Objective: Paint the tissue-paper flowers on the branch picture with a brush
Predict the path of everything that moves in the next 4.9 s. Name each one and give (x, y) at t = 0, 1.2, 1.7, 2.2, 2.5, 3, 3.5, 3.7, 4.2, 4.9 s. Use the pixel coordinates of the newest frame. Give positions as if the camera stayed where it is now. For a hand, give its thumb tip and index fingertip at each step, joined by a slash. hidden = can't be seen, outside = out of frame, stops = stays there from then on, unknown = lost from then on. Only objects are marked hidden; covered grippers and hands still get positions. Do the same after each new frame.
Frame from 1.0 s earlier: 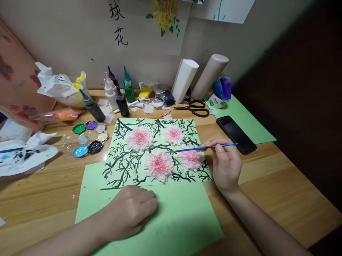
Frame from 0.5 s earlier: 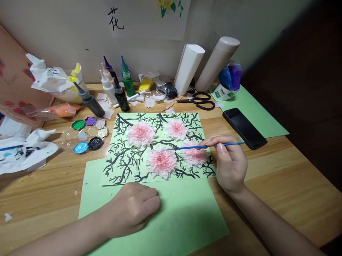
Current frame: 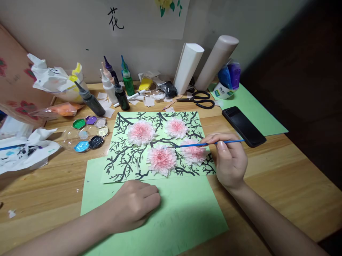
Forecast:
thin blue paintbrush: (206, 144) (203, 144) (214, 142) (174, 131) (50, 145) (66, 140) (196, 129) (217, 134) (204, 140) (203, 141)
left hand: (149, 196)/(148, 212) (149, 197)/(148, 214) (149, 196)/(148, 213) (151, 204)/(150, 212) (156, 208)/(155, 210) (154, 208)/(154, 209) (149, 203)/(149, 210) (150, 199)/(149, 211) stops
right hand: (220, 142)/(208, 143) (219, 143)/(206, 143) (226, 140)/(214, 140) (192, 132)/(172, 135) (52, 146)/(46, 155) (65, 138)/(69, 146) (208, 124)/(200, 127) (227, 129)/(222, 131) (213, 136)/(206, 137) (215, 137)/(207, 139)

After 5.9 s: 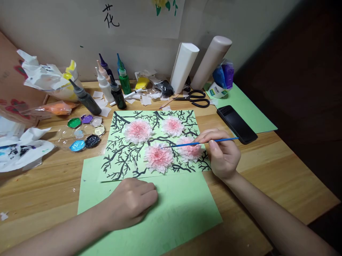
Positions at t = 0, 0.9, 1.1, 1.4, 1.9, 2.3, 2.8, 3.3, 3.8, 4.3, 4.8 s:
thin blue paintbrush: (200, 143) (170, 142) (85, 148) (66, 144) (159, 112) (203, 136) (199, 141) (200, 140) (205, 139) (106, 149) (65, 156)
left hand: (147, 193)/(146, 209) (150, 202)/(146, 209) (153, 204)/(148, 208) (153, 204)/(149, 207) (145, 200)/(142, 207) (142, 194)/(141, 207) (144, 191)/(141, 206) (144, 190)/(142, 205) (144, 190)/(142, 205) (151, 200)/(148, 205) (152, 201)/(150, 206)
right hand: (210, 141)/(201, 143) (180, 144)/(167, 148) (99, 150)/(81, 156) (67, 146)/(61, 151) (166, 110)/(158, 110) (213, 132)/(207, 134) (208, 137)/(200, 139) (208, 137)/(200, 139) (212, 137)/(205, 139) (113, 154)/(95, 155) (61, 163)/(56, 162)

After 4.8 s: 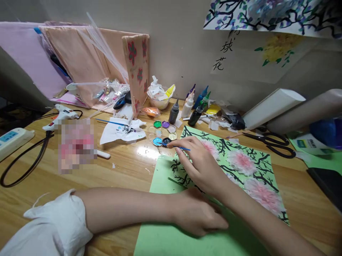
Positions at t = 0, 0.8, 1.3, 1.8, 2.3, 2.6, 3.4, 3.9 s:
thin blue paintbrush: (177, 146) (236, 155) (307, 163) (286, 163) stops
left hand: (212, 223)/(209, 226) (210, 225)/(208, 226) (206, 217)/(206, 225) (211, 216)/(208, 226) stops
right hand: (177, 150)/(168, 147) (242, 155)/(223, 154) (306, 154)/(295, 160) (284, 159)/(275, 163) (280, 161)/(270, 165) (283, 161)/(273, 166) stops

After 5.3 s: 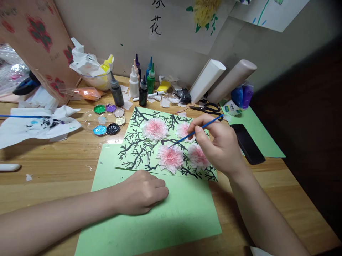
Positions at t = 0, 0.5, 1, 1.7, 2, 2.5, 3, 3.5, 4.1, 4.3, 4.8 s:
thin blue paintbrush: (194, 132) (196, 131) (196, 131) (195, 132) (196, 131) (198, 130) (142, 122) (88, 119) (154, 94) (213, 92) (175, 117)
left hand: (157, 191)/(154, 201) (158, 191)/(154, 201) (156, 190)/(154, 201) (157, 190)/(154, 201) (158, 190)/(154, 202) (156, 191)/(154, 201) (157, 198)/(155, 202) (157, 201)/(159, 201) (154, 198)/(156, 200) (152, 196)/(154, 201) (155, 192)/(154, 202)
right hand: (196, 128)/(191, 134) (198, 128)/(192, 135) (195, 128)/(189, 135) (195, 128)/(189, 135) (196, 128)/(190, 135) (198, 127)/(192, 134) (144, 121)/(136, 125) (82, 118)/(87, 124) (158, 84)/(140, 99) (212, 77)/(195, 102) (169, 109)/(173, 127)

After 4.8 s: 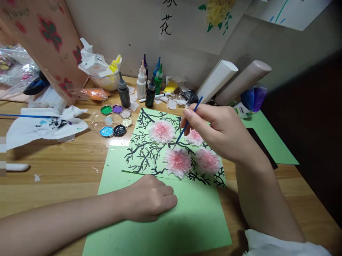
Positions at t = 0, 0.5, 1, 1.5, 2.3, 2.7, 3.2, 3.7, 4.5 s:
thin blue paintbrush: (189, 122) (188, 123) (186, 123) (182, 123) (185, 123) (169, 118) (120, 142) (126, 133) (120, 138)
right hand: (183, 113)/(185, 132) (182, 113)/(186, 133) (182, 112)/(184, 130) (178, 115)/(180, 131) (181, 114)/(185, 132) (172, 115)/(162, 123) (122, 147)/(112, 140) (132, 140)/(119, 132) (126, 141)/(115, 138)

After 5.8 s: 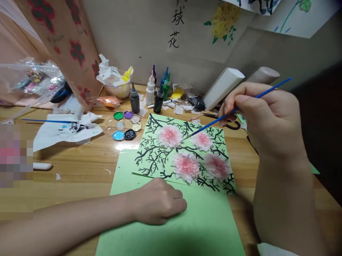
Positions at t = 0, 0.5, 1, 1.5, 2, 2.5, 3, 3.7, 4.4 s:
thin blue paintbrush: (233, 112) (200, 127) (195, 130) (193, 131) (198, 127) (196, 131) (197, 131) (200, 130) (206, 131)
right hand: (230, 98)/(225, 115) (198, 122)/(200, 133) (191, 127)/(195, 138) (189, 127)/(193, 138) (193, 123)/(196, 135) (191, 126)/(194, 138) (194, 127)/(196, 137) (198, 129)/(196, 137) (203, 129)/(201, 137)

